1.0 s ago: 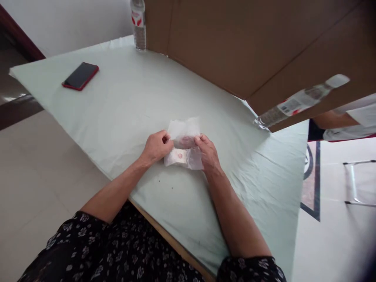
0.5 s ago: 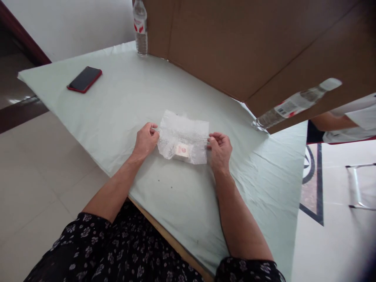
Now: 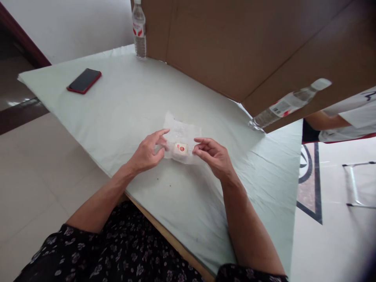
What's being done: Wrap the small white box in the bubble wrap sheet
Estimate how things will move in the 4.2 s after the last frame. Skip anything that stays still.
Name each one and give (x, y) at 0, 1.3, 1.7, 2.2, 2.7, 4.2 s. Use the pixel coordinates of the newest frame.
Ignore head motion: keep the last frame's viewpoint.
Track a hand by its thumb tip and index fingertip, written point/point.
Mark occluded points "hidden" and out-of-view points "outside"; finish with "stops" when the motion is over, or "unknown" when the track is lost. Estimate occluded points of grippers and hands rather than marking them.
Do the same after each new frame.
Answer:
small white box with red logo: (181, 150) (181, 150) (181, 150) (181, 150) (222, 156) (176, 153)
bubble wrap sheet: (183, 139) (177, 151) stops
left hand: (160, 150)/(168, 131) (169, 171)/(170, 144) (161, 168)/(160, 142) (169, 167)/(172, 149) (167, 167)/(170, 144) (156, 177)/(166, 168)
right hand: (195, 150)/(193, 141) (204, 157)/(209, 141) (171, 166)/(175, 147) (178, 164)/(180, 145) (216, 161)/(220, 150) (175, 158)/(175, 142)

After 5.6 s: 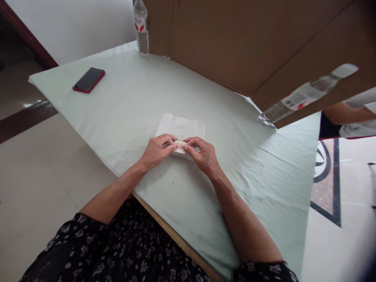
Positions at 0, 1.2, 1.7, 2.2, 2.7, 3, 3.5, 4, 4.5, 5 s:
bubble wrap sheet: (182, 135) (182, 137) (180, 137) (181, 137) (184, 135) (185, 135) (188, 135) (189, 137) (191, 142) (189, 140)
left hand: (177, 146)/(174, 150) (176, 148)/(174, 147) (163, 144)/(162, 139) (161, 148)/(152, 146) (163, 148)/(158, 146) (168, 146)/(165, 145) (174, 146)/(172, 146) (177, 151)/(181, 150) (178, 154)/(182, 155) (180, 153)/(179, 156)
right hand: (183, 145)/(187, 151) (180, 156)/(176, 149) (176, 152)/(176, 147) (180, 150)/(177, 151) (176, 151)/(177, 151) (176, 150)/(176, 150) (177, 152)/(175, 140) (191, 153)/(186, 143) (198, 153)/(208, 143) (191, 148)/(202, 131)

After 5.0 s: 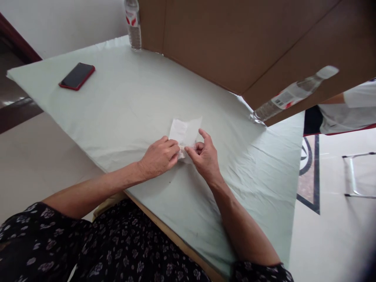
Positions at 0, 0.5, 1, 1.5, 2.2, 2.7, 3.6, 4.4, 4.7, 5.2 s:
small white box with red logo: (181, 152) hidden hidden hidden hidden hidden hidden (178, 159) (178, 159) (180, 156)
bubble wrap sheet: (184, 139) (181, 137) (180, 135) (182, 139) (181, 138) (182, 138) (183, 142) (180, 160) (179, 161) (180, 152)
left hand: (176, 152)/(175, 155) (178, 154)/(181, 154) (176, 153)/(177, 149) (177, 153)/(178, 150) (177, 152)/(187, 149) (178, 152)/(186, 148) (175, 151)/(175, 144) (170, 159)/(176, 148) (173, 158)/(183, 147) (177, 147)/(170, 151)
right hand: (186, 147)/(197, 129) (182, 145)/(189, 130) (182, 159)/(180, 134) (195, 143)/(192, 128) (189, 133)/(191, 127) (180, 128)/(184, 127) (185, 134)/(188, 138) (184, 161)/(180, 161) (183, 163)/(179, 161) (177, 158)/(180, 137)

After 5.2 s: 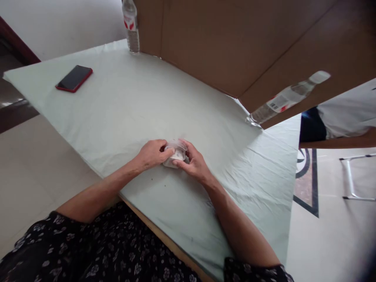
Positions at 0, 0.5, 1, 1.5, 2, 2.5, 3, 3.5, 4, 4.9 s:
small white box with red logo: (176, 159) (173, 157) (173, 155) (170, 153) (175, 151) (174, 153) (173, 152) (173, 152) (172, 151) (171, 159)
bubble wrap sheet: (176, 155) (174, 152) (173, 152) (170, 151) (174, 151) (173, 153) (172, 153) (173, 151) (172, 150) (174, 145)
left hand: (173, 149)/(165, 154) (172, 154)/(172, 136) (173, 151)/(172, 134) (172, 147)/(172, 136) (172, 146)/(172, 135) (167, 140)/(166, 133) (160, 137)/(161, 133) (169, 157)/(171, 135) (172, 156)/(173, 135) (172, 147)/(171, 131)
right hand: (172, 161)/(175, 140) (175, 148)/(178, 137) (178, 134)/(180, 129) (175, 157)/(167, 150) (174, 163)/(184, 135) (176, 159)/(181, 137) (196, 144)/(194, 136) (181, 154)/(179, 149) (177, 146)/(174, 148) (179, 113)/(178, 118)

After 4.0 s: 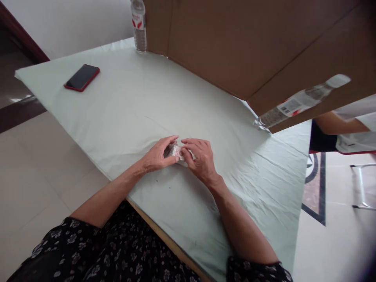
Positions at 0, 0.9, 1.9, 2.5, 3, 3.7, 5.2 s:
small white box with red logo: (177, 154) (177, 162) stops
bubble wrap sheet: (177, 152) (179, 148) (176, 154) (176, 155) (181, 147) (179, 142) (177, 154)
left hand: (177, 159)/(178, 137) (178, 150)/(177, 133) (171, 144)/(177, 138) (174, 147)/(178, 139) (172, 144)/(167, 138) (154, 130)/(151, 124) (173, 174)/(174, 145)
right hand: (183, 148)/(180, 150) (186, 115)/(184, 120) (176, 145)/(181, 141) (179, 144)/(176, 142) (194, 135)/(192, 140) (207, 133)/(207, 131) (227, 156)/(237, 144)

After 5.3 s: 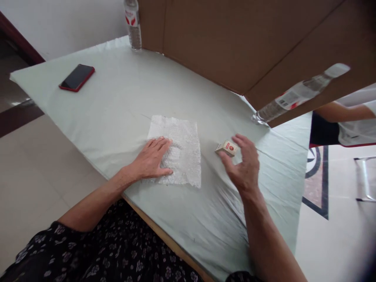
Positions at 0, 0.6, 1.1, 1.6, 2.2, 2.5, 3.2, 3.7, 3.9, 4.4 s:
small white box with red logo: (227, 149) (227, 149) (226, 148) (174, 149) (173, 149) (173, 149) (174, 149) (173, 151) (172, 155) (171, 156)
bubble wrap sheet: (175, 151) (173, 150) (172, 150) (172, 150) (172, 150) (172, 150) (172, 137) (172, 139) (171, 142) (171, 144)
left hand: (171, 170)/(172, 142) (163, 165)/(165, 148) (161, 167)/(163, 145) (162, 168)/(163, 143) (157, 182)/(163, 169) (160, 169)/(163, 171) (165, 149)/(167, 145) (170, 148)/(165, 150) (168, 151)/(163, 153) (168, 152)/(164, 155)
right hand: (218, 152)/(227, 136) (181, 170)/(183, 150) (218, 151)/(226, 141) (171, 157)/(171, 139) (173, 157)/(171, 141) (176, 157)/(175, 137) (182, 146)/(186, 150) (179, 147)/(185, 149) (178, 150)/(183, 152) (177, 151)/(183, 153)

